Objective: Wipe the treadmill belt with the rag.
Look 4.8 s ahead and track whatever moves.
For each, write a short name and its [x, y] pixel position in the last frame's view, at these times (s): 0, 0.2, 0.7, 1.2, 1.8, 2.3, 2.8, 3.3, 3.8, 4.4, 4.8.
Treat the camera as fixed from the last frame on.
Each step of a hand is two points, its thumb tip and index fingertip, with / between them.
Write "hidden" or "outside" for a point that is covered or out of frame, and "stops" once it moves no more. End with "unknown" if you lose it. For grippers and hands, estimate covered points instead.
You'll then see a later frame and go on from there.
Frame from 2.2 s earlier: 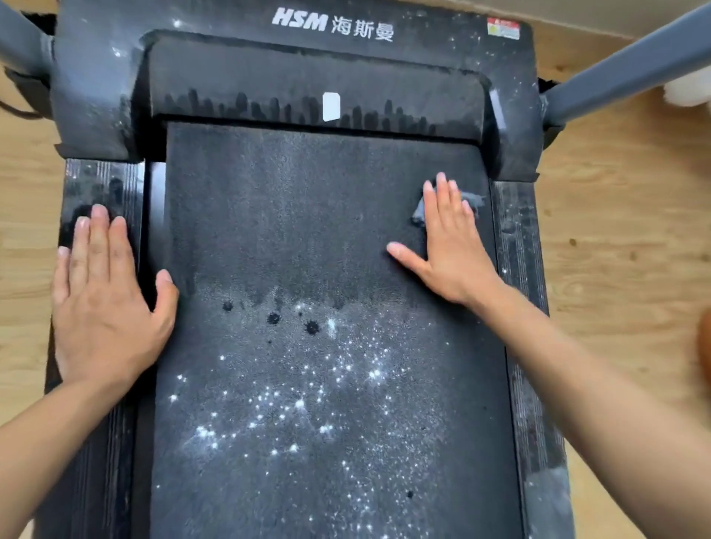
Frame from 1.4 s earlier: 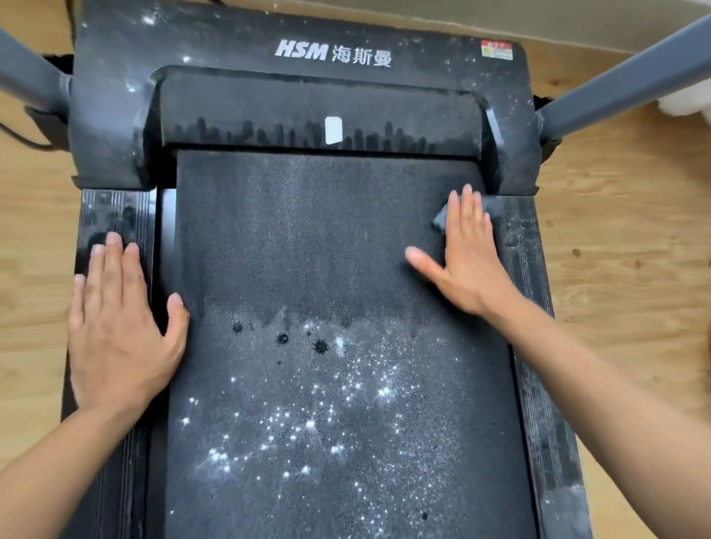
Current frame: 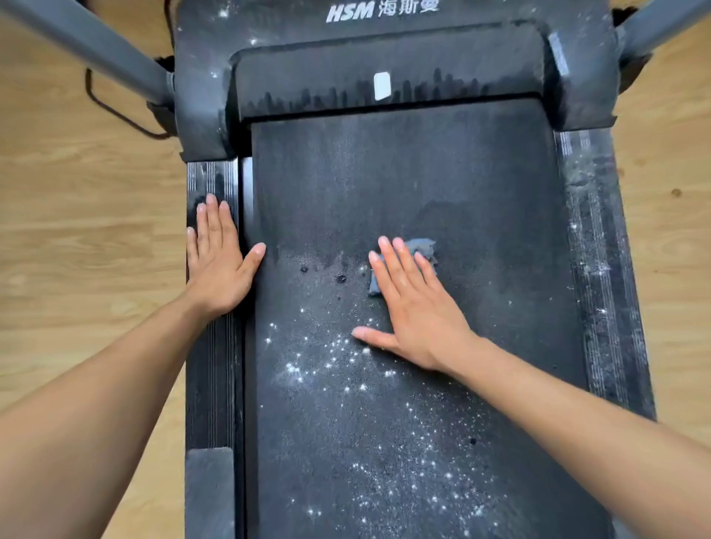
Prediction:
small blue rag: [402, 266] [382, 271] [343, 313] [302, 334] [304, 389] [299, 346] [520, 144] [519, 122] [284, 139] [522, 120] [384, 124]
left hand: [260, 243]/[220, 203] [268, 242]/[222, 203] [259, 245]/[222, 201] [230, 251]/[225, 198] [232, 245]/[220, 197] [237, 245]/[229, 204] [237, 241]/[226, 203] [237, 240]/[227, 203] [233, 241]/[225, 208] [239, 241]/[228, 206] [234, 246]/[226, 205]
right hand: [355, 325]/[382, 252] [331, 346]/[360, 262] [310, 394]/[323, 303] [271, 423]/[280, 331] [288, 461]/[278, 395] [307, 351]/[306, 345] [520, 188]/[524, 165] [461, 131]/[531, 105] [224, 200]/[266, 134] [468, 150]/[531, 107] [301, 163]/[372, 112]

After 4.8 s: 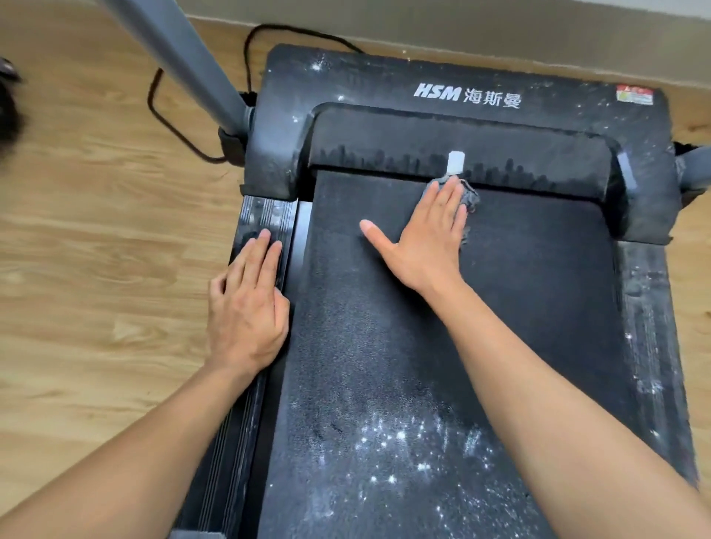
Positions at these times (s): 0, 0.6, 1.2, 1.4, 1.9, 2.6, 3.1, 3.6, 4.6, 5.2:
small blue rag: [455, 201] [430, 239] [491, 249] [362, 231] [543, 287] [308, 308] [602, 369] [415, 359] [518, 387] [317, 385]
left hand: [276, 291]/[275, 247] [273, 280]/[261, 247] [275, 276]/[263, 248] [260, 268]/[264, 247] [256, 269]/[263, 249] [271, 285]/[263, 249] [280, 300]/[261, 251] [268, 291]/[262, 247] [260, 295]/[262, 249] [288, 359]/[292, 326]
right hand: [366, 221]/[441, 186] [390, 302]/[417, 232] [412, 271]/[475, 232] [307, 272]/[342, 219] [485, 330]/[532, 275] [274, 376]/[288, 310] [534, 396]/[585, 346] [332, 411]/[391, 334] [428, 401]/[495, 356] [356, 385]/[340, 350]

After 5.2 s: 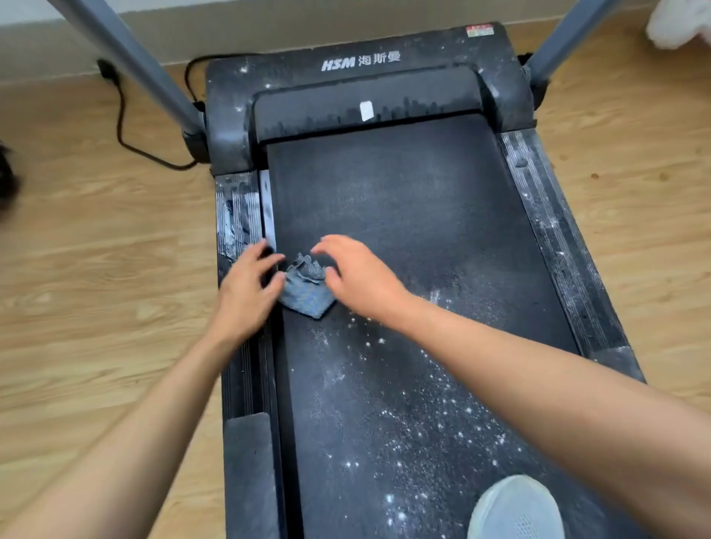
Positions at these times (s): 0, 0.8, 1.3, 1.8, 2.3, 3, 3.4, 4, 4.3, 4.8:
small blue rag: [307, 288] [332, 251] [347, 242] [350, 235] [352, 268] [372, 269] [355, 274] [304, 297] stops
left hand: [281, 278]/[278, 257] [305, 250]/[306, 252] [320, 231]/[318, 238] [312, 222]/[331, 211] [319, 231]/[321, 233] [359, 277]/[353, 262] [334, 273]/[330, 267] [252, 287]/[235, 256] [257, 287]/[241, 253] [258, 287]/[242, 252]
right hand: [332, 270]/[315, 253] [389, 245]/[380, 231] [368, 252]/[367, 244] [378, 270]/[387, 257] [365, 272]/[354, 272] [380, 263]/[381, 251] [360, 252]/[370, 254] [342, 315]/[336, 318] [370, 319]/[355, 321] [286, 313]/[306, 272]

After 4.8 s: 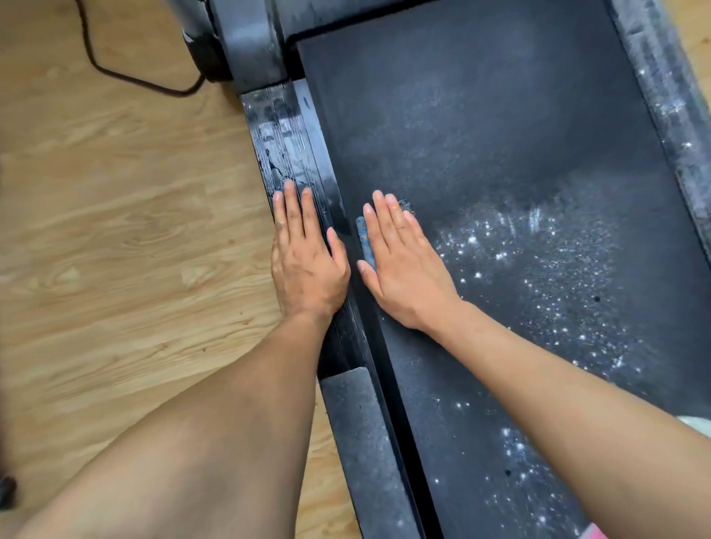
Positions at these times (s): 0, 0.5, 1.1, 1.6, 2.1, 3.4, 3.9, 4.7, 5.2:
small blue rag: [383, 233] [421, 380] [385, 208] [444, 355] [466, 306] [472, 174] [539, 304] [544, 227] [628, 372]
left hand: [326, 231]/[299, 191] [326, 229]/[299, 190] [313, 226]/[298, 192] [324, 253]/[302, 218] [326, 253]/[303, 216] [354, 255]/[314, 218] [377, 266]/[335, 234] stops
right hand: [363, 258]/[379, 207] [402, 395]/[408, 344] [344, 222]/[357, 175] [392, 367]/[414, 311] [409, 325]/[446, 267] [412, 191]/[450, 137] [474, 313]/[512, 258] [485, 238]/[529, 185] [570, 389]/[596, 327]

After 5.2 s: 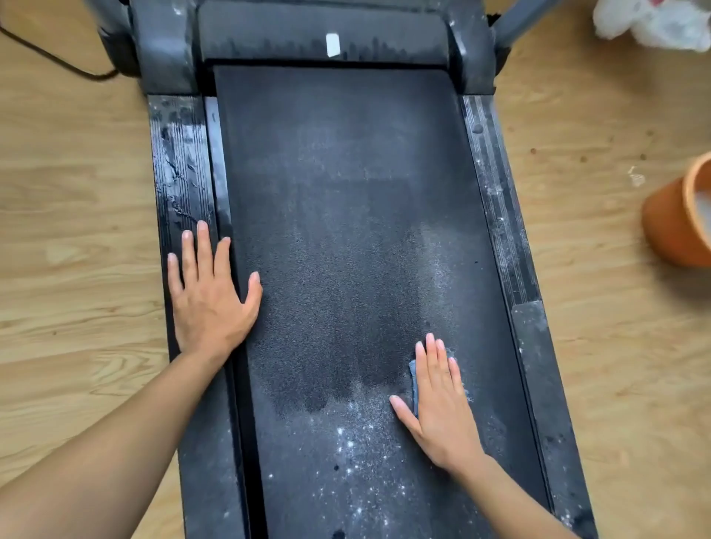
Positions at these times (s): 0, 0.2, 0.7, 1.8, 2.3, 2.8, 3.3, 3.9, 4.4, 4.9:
small blue rag: [435, 381] [412, 265] [450, 380] [449, 198] [474, 316] [455, 255] [460, 249] [459, 175] [403, 182] [274, 193]
right hand: [394, 393]/[423, 345] [364, 268]/[405, 229] [409, 388]/[440, 342] [403, 200]/[442, 165] [435, 325]/[465, 281] [414, 262]/[441, 223] [488, 238]/[470, 232] [460, 189]/[463, 173] [339, 178]/[380, 146] [236, 199]/[239, 163]

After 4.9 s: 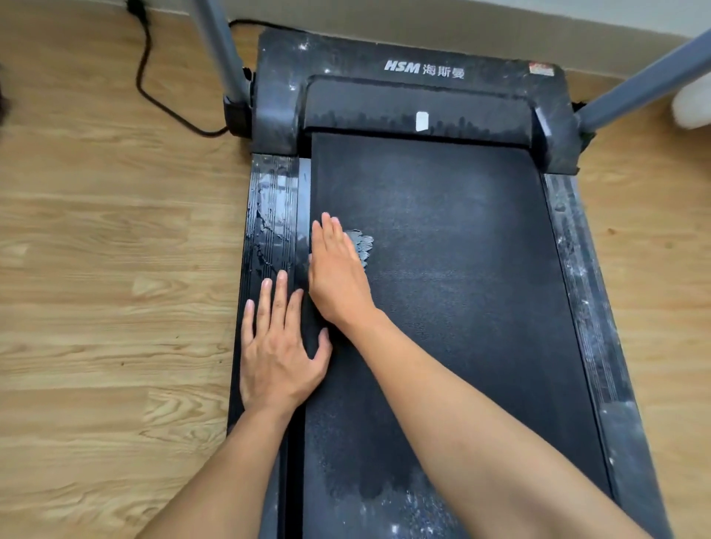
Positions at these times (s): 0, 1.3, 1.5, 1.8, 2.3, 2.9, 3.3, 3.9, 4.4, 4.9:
small blue rag: [351, 251] [374, 288] [335, 294] [498, 317] [498, 342] [462, 342] [573, 405] [380, 397] [582, 457] [341, 435]
left hand: [320, 328]/[290, 286] [261, 352]/[239, 316] [262, 353]/[242, 316] [264, 355]/[245, 317] stops
right hand: [316, 254]/[322, 220] [307, 296]/[346, 256] [276, 325]/[303, 275] [441, 337]/[474, 289] [428, 329]/[479, 302] [405, 370]/[434, 318] [514, 371]/[561, 359] [337, 442]/[349, 382] [517, 428]/[562, 408] [292, 487]/[307, 423]

